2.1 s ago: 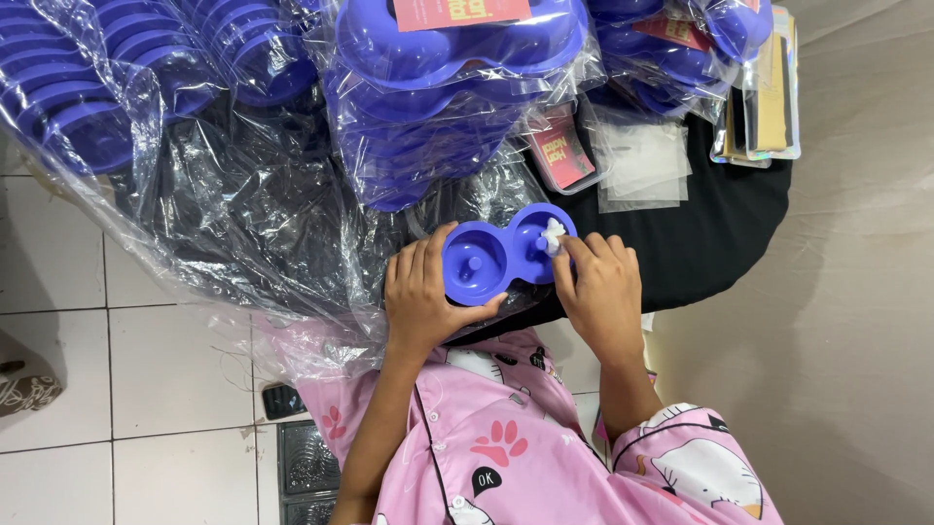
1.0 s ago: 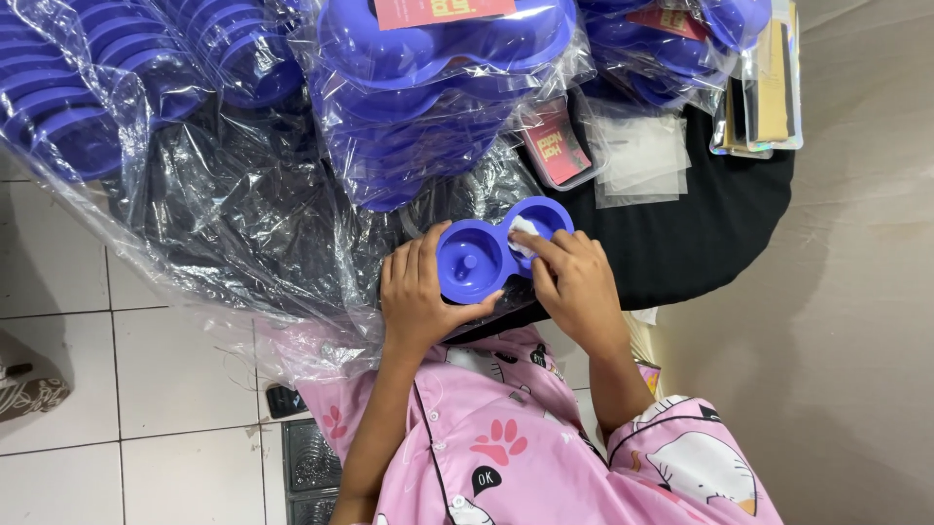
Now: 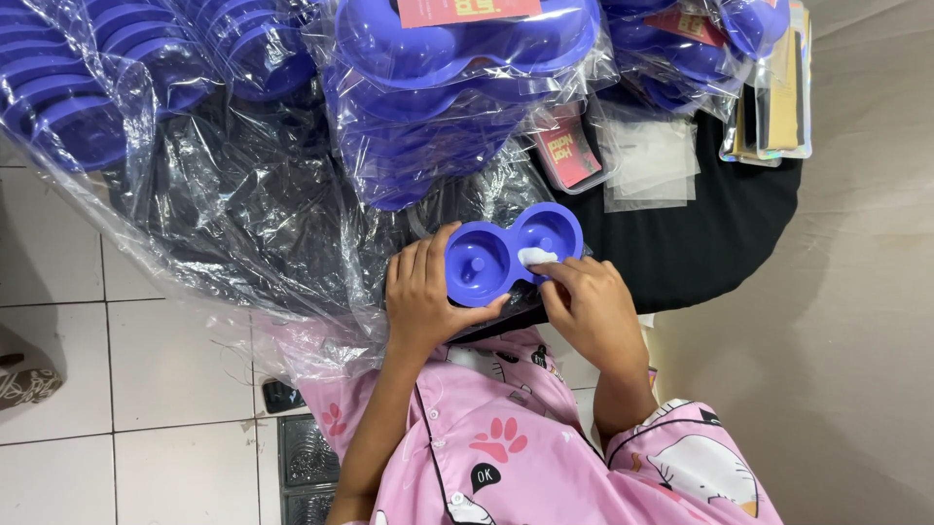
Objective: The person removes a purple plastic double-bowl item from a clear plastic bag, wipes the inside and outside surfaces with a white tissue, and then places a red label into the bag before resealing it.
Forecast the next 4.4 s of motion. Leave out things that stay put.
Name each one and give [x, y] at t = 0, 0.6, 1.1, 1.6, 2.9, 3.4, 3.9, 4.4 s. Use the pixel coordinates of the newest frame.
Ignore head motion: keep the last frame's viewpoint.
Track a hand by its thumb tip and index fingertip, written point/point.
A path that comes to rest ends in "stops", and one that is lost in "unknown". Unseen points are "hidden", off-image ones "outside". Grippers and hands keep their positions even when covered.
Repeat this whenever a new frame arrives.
white tissue: [536, 257] [540, 259] [561, 232] [564, 251] [461, 258] [463, 262] [469, 266] [467, 272]
right hand: [546, 279]/[533, 275] [556, 271]/[536, 269] [554, 274]/[536, 270] [571, 270]/[564, 261] [471, 275]/[474, 243] [475, 287]/[467, 270] [481, 309]/[465, 285] [496, 269]/[485, 255]

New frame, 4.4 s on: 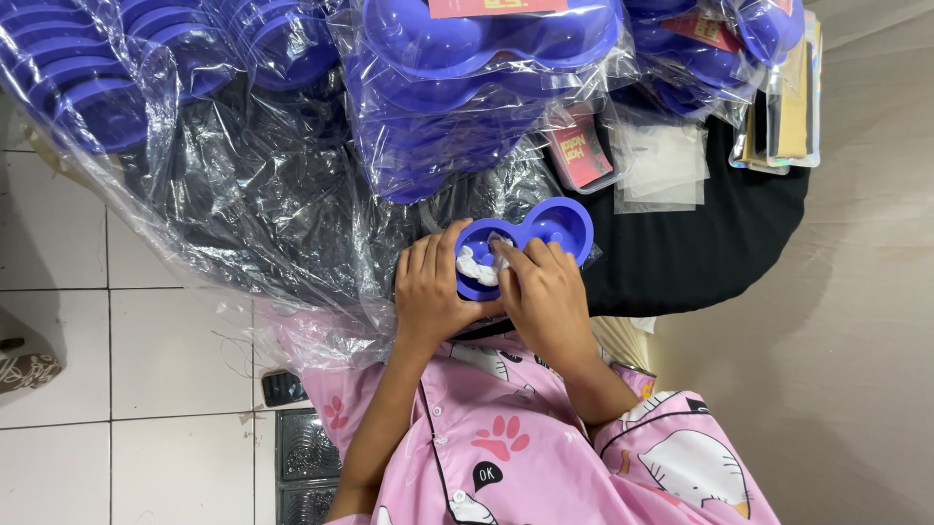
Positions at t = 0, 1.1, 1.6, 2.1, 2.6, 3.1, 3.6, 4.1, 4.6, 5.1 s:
white tissue: [476, 267] [488, 248] [478, 250] [485, 271] [491, 267] [490, 245] [482, 263] [490, 250] [496, 240] [475, 251]
left hand: [519, 297]/[464, 222] [519, 295]/[466, 222] [502, 288]/[465, 221] [521, 297]/[466, 222] [517, 299]/[464, 224] [483, 267]/[459, 222] [519, 295]/[465, 222] [494, 276]/[464, 221] [520, 293]/[465, 221] [505, 283]/[462, 221]
right hand: [505, 264]/[494, 250] [515, 272]/[498, 245] [494, 294]/[471, 272] [527, 282]/[502, 262] [509, 295]/[498, 278] [481, 298]/[466, 278] [518, 287]/[507, 266] [488, 309]/[464, 271] [521, 283]/[503, 239] [496, 302]/[467, 274]

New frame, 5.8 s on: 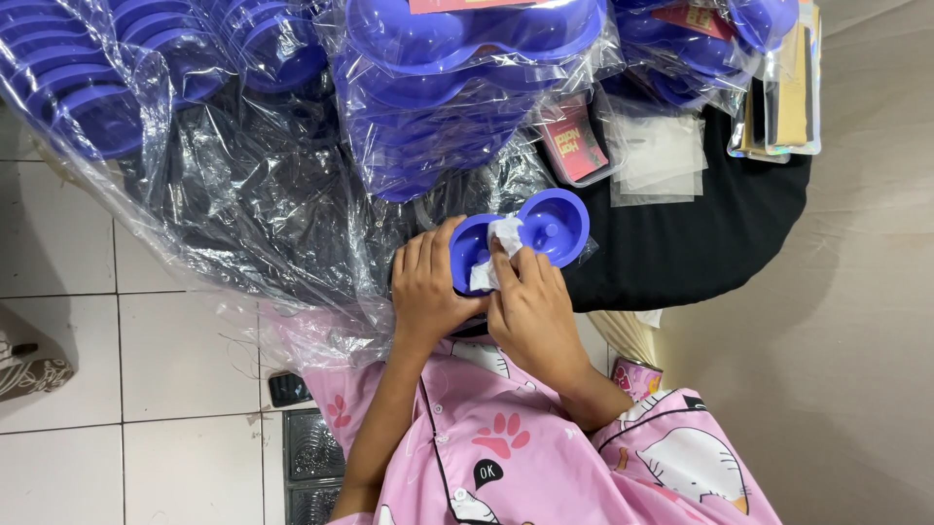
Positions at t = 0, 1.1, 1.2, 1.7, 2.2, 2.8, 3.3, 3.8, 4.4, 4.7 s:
purple plastic double-bowl mold: [518, 241] [518, 243] [518, 244] [519, 245] [515, 245] [522, 244] [519, 268] [505, 226] stops
white tissue: [498, 251] [478, 252] [476, 256] [464, 251] [472, 259] [618, 265] [545, 269] [507, 220] [515, 260] [483, 282]
left hand: [502, 282]/[457, 221] [496, 278]/[459, 220] [499, 283]/[456, 222] [469, 283]/[456, 220] [507, 286]/[458, 220] [475, 313]/[467, 261] [448, 287]/[459, 286] [439, 250]/[456, 278] [434, 246]/[455, 280] [439, 249]/[454, 286]
right hand: [501, 294]/[491, 246] [477, 303]/[465, 288] [480, 298]/[482, 290] [450, 284]/[455, 276] [470, 278]/[472, 244] [631, 261]/[614, 257] [555, 285]/[558, 275] [518, 252]/[507, 234] [535, 256]/[525, 248] [490, 252]/[483, 237]

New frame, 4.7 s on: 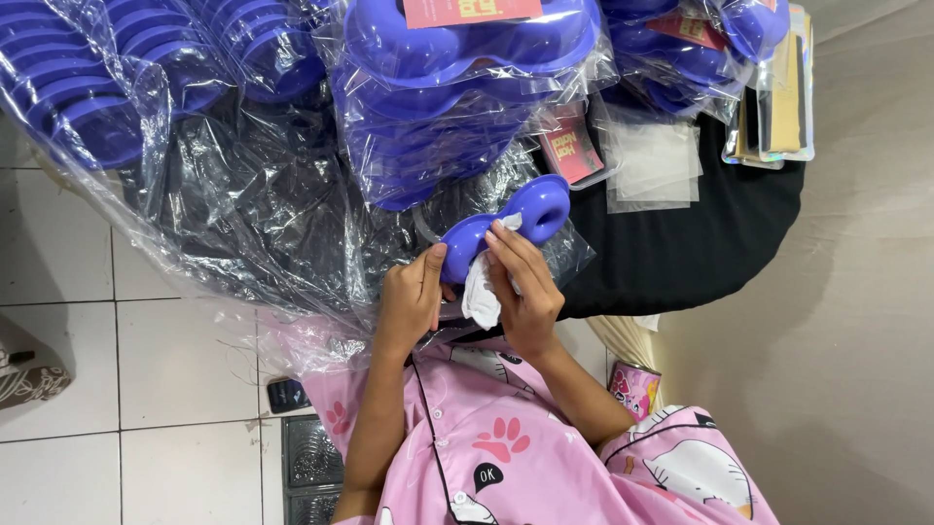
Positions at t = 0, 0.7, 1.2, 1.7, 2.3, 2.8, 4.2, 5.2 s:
white tissue: [485, 283] [509, 315] [469, 293] [486, 295] [537, 248] [568, 207] [559, 238] [533, 208]
left hand: [440, 251]/[455, 288] [434, 245]/[443, 297] [440, 247]/[442, 296] [438, 247]/[444, 295] [437, 245]/[444, 296] [444, 250]/[452, 292] [432, 243]/[443, 293] [424, 241]/[440, 284]
right hand: [491, 253]/[484, 238] [526, 284]/[513, 290] [465, 290]/[453, 292] [487, 281]/[474, 270] [547, 237]/[544, 223] [563, 216]/[557, 203] [555, 236]/[550, 230] [528, 217]/[508, 207]

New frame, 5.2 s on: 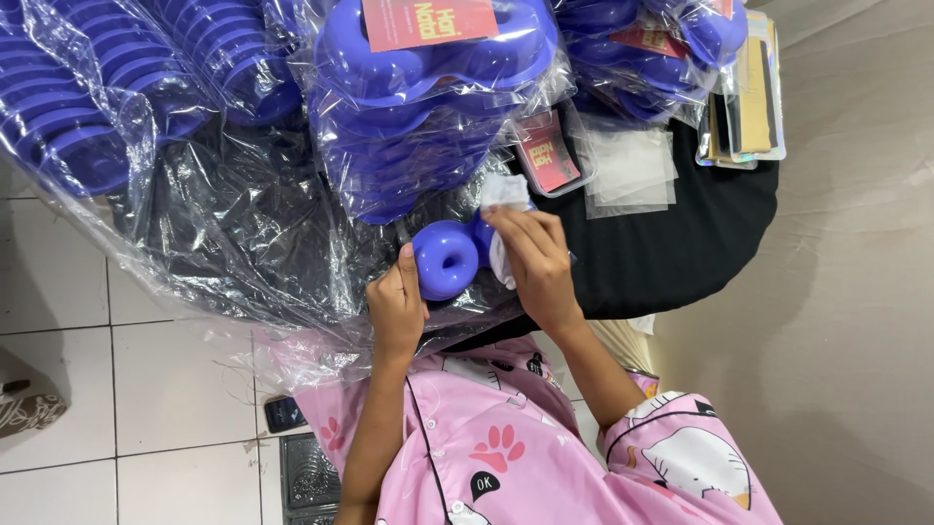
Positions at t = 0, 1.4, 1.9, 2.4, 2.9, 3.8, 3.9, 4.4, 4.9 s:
purple plastic double-bowl mold: [476, 245] [494, 241] [516, 263] [520, 266] [515, 254] stops
white tissue: [502, 219] [709, 179] [706, 195] stops
small clear plastic bag: hidden [628, 169] [628, 169] [635, 167] [637, 165] [520, 276] [516, 280] [502, 279] [479, 283]
left hand: [407, 254]/[425, 296] [443, 289]/[438, 276] [454, 295]/[458, 290] [446, 296]/[460, 285] [451, 298]/[461, 282] [505, 281]/[504, 214] [503, 278]/[507, 219] [472, 288]/[477, 266] [459, 289]/[463, 273]
right hand: [505, 227]/[485, 218] [636, 194]/[655, 178] [606, 186]/[621, 163] [605, 187]/[620, 166] [659, 173]/[650, 171] [524, 355]/[518, 361] [509, 362]/[517, 365] [579, 269]/[586, 241] [544, 291]/[529, 276]

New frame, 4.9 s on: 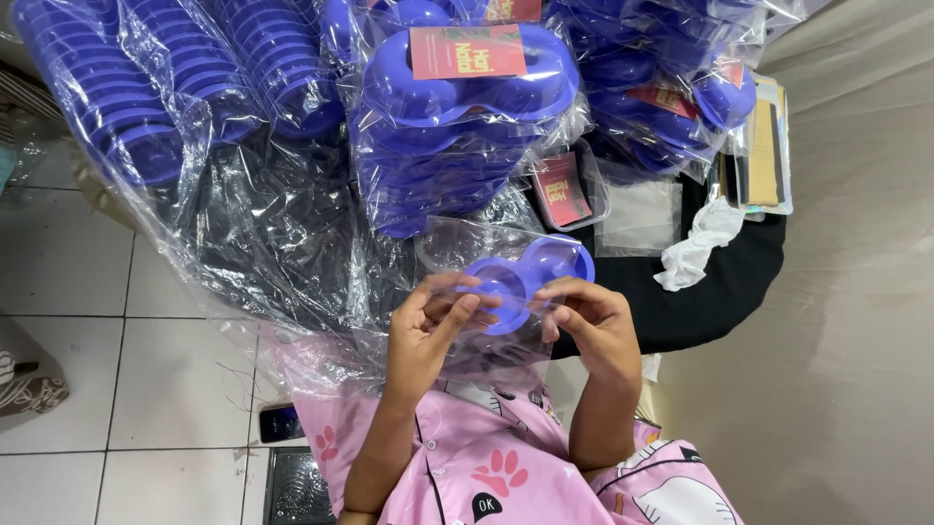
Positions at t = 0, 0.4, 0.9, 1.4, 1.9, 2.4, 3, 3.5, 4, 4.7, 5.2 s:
purple plastic double-bowl mold: [525, 283] [525, 283] [525, 283] [525, 283] [525, 283] [540, 279] [640, 290] [617, 284] [586, 289] [561, 285] [579, 265]
small clear plastic bag: [493, 296] [502, 299] [523, 327] [538, 308] [507, 310] [477, 317] [506, 338] [529, 353] [519, 359] [518, 353] [511, 357]
left hand: [474, 298]/[479, 284] [490, 303]/[487, 278] [506, 361]/[485, 264] [510, 370]/[510, 292] [487, 307]/[485, 276] [485, 295]/[477, 250] [494, 330]/[496, 277] [515, 341]/[511, 286] [517, 323]/[521, 271] [522, 344]/[522, 276] [520, 348]/[524, 287]
right hand: [555, 310]/[541, 296] [535, 307]/[535, 301] [569, 256]/[571, 250] [619, 243]/[623, 244] [588, 241]/[609, 221] [598, 256]/[606, 269] [693, 281]/[701, 242] [677, 261]/[683, 209] [639, 250]/[631, 217] [595, 267]/[583, 213] [622, 238]/[623, 188]

